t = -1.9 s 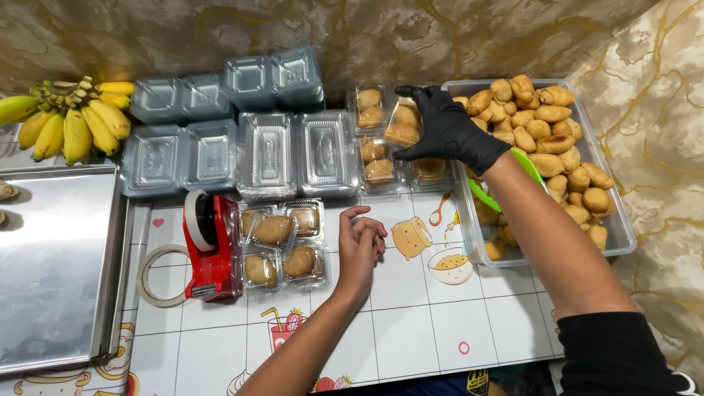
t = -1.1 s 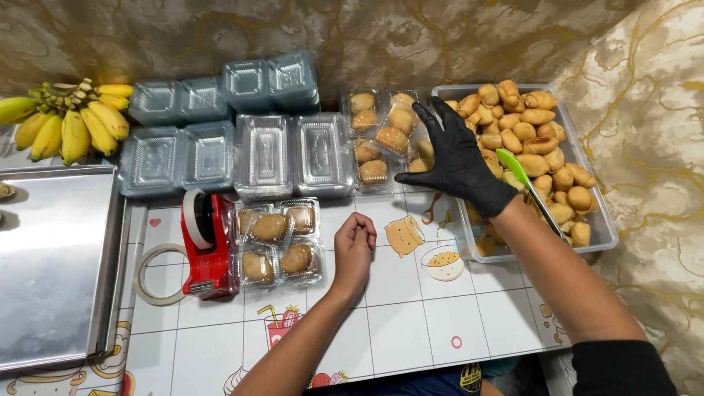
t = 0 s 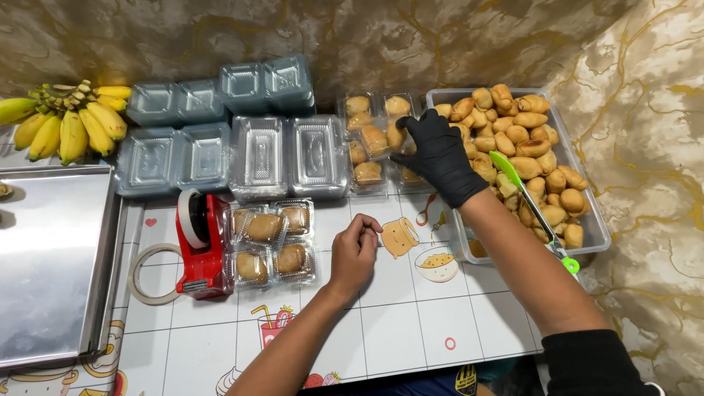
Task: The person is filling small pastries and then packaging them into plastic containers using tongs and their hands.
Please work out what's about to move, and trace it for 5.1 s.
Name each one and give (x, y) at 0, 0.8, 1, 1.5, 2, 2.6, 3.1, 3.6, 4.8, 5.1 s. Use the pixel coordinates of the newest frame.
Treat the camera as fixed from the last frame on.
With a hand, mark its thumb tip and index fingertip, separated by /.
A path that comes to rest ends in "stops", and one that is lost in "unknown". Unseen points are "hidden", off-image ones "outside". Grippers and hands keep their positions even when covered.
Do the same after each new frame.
open clear plastic clamshell container: (289, 153) (289, 153) (289, 153) (289, 153) (289, 153) (289, 153) (290, 151) (292, 149) (392, 185) (417, 214)
left hand: (364, 237)/(380, 234) (366, 238)/(379, 238) (365, 237)/(379, 237) (371, 231)/(373, 233) (371, 226)/(374, 250) (374, 226)/(381, 224) (309, 192)/(311, 187) (313, 189)/(308, 188) (417, 235)/(410, 236) (446, 253)/(426, 244)
right hand: (393, 159)/(402, 125) (396, 162)/(400, 125) (391, 166)/(399, 121) (390, 238)/(393, 225) (385, 245)/(398, 246) (390, 239)/(406, 251) (390, 238)/(403, 250) (388, 241)/(399, 249) (388, 267)/(397, 221) (400, 254)/(411, 218)

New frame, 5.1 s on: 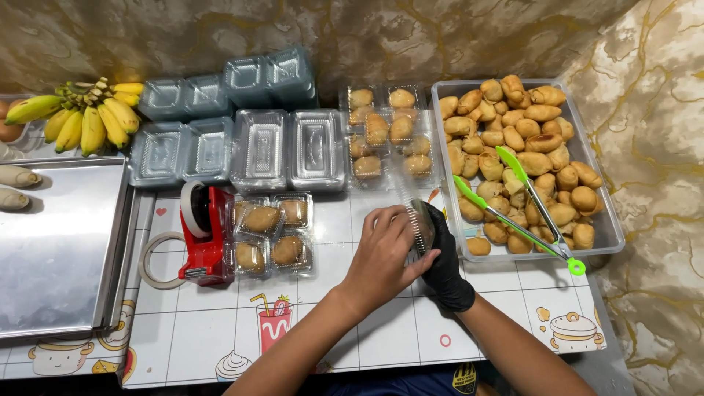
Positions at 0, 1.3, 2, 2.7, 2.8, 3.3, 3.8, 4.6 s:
open clear plastic clamshell container: (411, 209) (380, 236) (377, 236) (375, 243) stops
green-tipped metal tongs: (528, 217) (528, 217) (528, 217) (519, 211) (521, 212) (520, 210) (629, 234) (628, 244)
left hand: (435, 249)/(415, 240) (357, 221)/(379, 216) (353, 220)/(372, 216) (356, 224)/(368, 214) stops
right hand: (396, 249)/(408, 213) (414, 228)/(417, 193) (409, 232)/(411, 196) (518, 227)/(546, 189) (511, 236)/(546, 182) (497, 223)/(533, 173) (607, 241)/(631, 213) (610, 251)/(635, 231)

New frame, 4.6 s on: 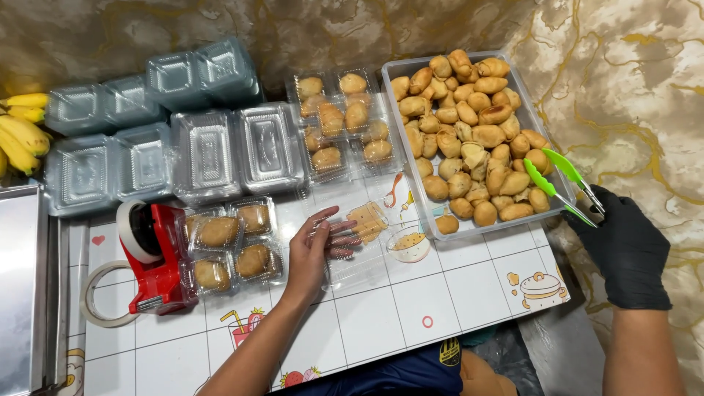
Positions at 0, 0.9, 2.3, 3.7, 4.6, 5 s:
green-tipped metal tongs: (581, 201) (590, 208) (606, 221) (610, 181) (620, 172) (544, 184)
small golden pastry: (538, 162) (538, 162) (538, 162) (538, 162) (547, 180) (440, 204)
right hand: (567, 211)/(587, 188) (576, 219)/(597, 214) (599, 237)/(622, 218) (633, 179)/(607, 158) (628, 190)/(609, 148) (544, 205)/(525, 157)

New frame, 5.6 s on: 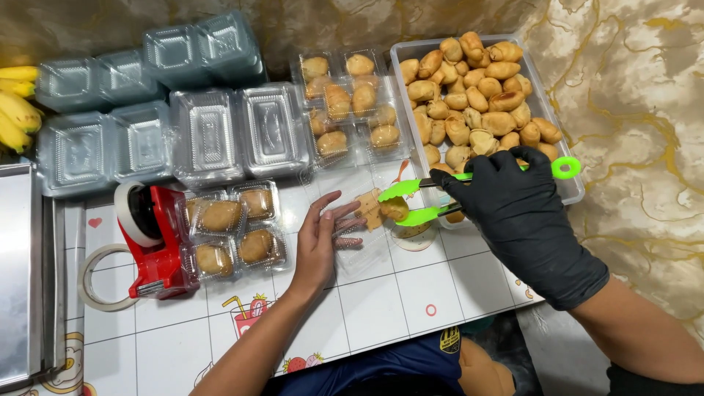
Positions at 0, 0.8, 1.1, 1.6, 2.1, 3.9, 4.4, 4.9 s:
open clear plastic clamshell container: (354, 221) (350, 218) (352, 218) (352, 205) (353, 201) (351, 219) stops
green-tipped metal tongs: (459, 192) (477, 184) (449, 208) (424, 223) (430, 223) (602, 196) hidden hidden
small golden pastry: (394, 207) (380, 204) (380, 204) (381, 185) (388, 197) stops
right hand: (475, 190)/(437, 174) (473, 203)/(460, 154) (451, 231)/(444, 186) (428, 240)/(426, 209) (441, 243)/(442, 210) (582, 209)/(614, 201) unknown

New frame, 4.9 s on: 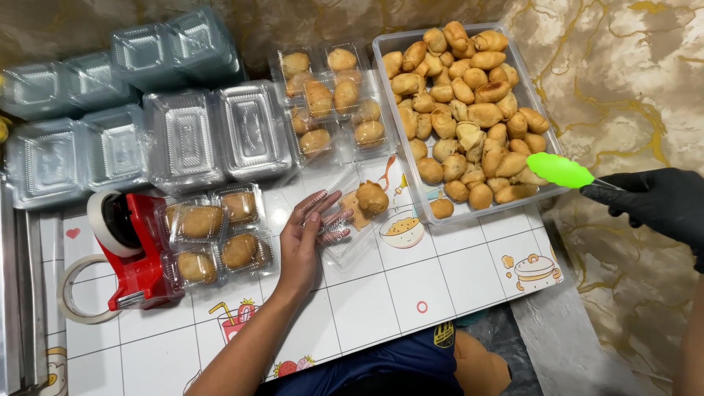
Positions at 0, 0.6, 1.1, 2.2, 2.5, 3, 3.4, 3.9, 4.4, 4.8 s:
open clear plastic clamshell container: (336, 218) (347, 232) (346, 229) (339, 217) (331, 210) (334, 217) stops
green-tipped metal tongs: hidden (433, 230) (420, 233) (409, 243) (402, 241) (456, 212) (490, 172) (489, 150) (521, 172) (508, 172)
small golden pastry: (372, 198) (382, 217) (390, 232) (382, 212) (376, 203) (377, 208) stops
small golden pastry: hidden (378, 222) (368, 237) (360, 223) (356, 217) (355, 222) stops
left hand: (316, 215)/(324, 193) (320, 217)/(332, 198) (329, 222)/(342, 204) (329, 221)/(342, 200) (328, 219)/(343, 199) (321, 216)/(340, 200) (322, 217)/(342, 205) stops

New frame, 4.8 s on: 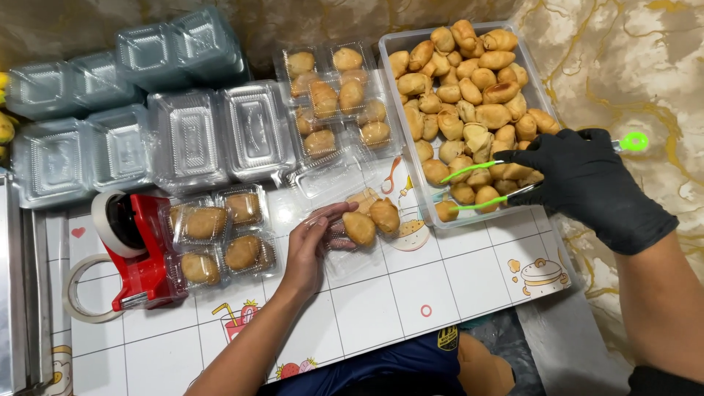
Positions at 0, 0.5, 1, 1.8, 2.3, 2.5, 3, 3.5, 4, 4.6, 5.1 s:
open clear plastic clamshell container: (341, 217) (341, 216) (341, 217) (342, 216) (342, 216) (342, 216) (341, 215) (325, 226) stops
green-tipped metal tongs: (519, 176) (505, 175) (495, 162) (484, 165) (495, 162) (490, 162) (506, 157) (420, 223) (416, 230) (410, 233) (427, 212)
small golden pastry: (384, 216) (385, 216) (385, 217) (386, 217) (385, 218) (385, 217) (384, 214) (363, 188) (358, 184) stops
small golden pastry: (359, 228) (359, 228) (360, 229) (361, 228) (360, 229) (361, 228) (360, 226) (354, 210) stops
small pale golden pastry: (436, 173) (436, 173) (436, 173) (436, 173) (431, 166) (432, 164) (431, 156) (322, 251) (302, 250) (311, 248) (328, 240)
left hand: (328, 217)/(349, 207) (327, 217)/(349, 207) (329, 218)/(350, 207) (327, 219)/(349, 205) (330, 218)/(350, 207) (330, 218)/(350, 207) (328, 218)/(348, 207) (330, 230)/(328, 217) (324, 230)/(324, 213) (325, 227)/(323, 212) (319, 227)/(314, 195)
right hand: (513, 199)/(504, 156) (486, 203)/(487, 158) (468, 181)/(483, 147) (457, 188)/(472, 148) (474, 185)/(478, 144) (467, 180)/(477, 150) (489, 178)/(494, 135) (417, 245)/(409, 198) (405, 255)/(401, 201) (401, 254)/(396, 208) (418, 236)/(419, 187)

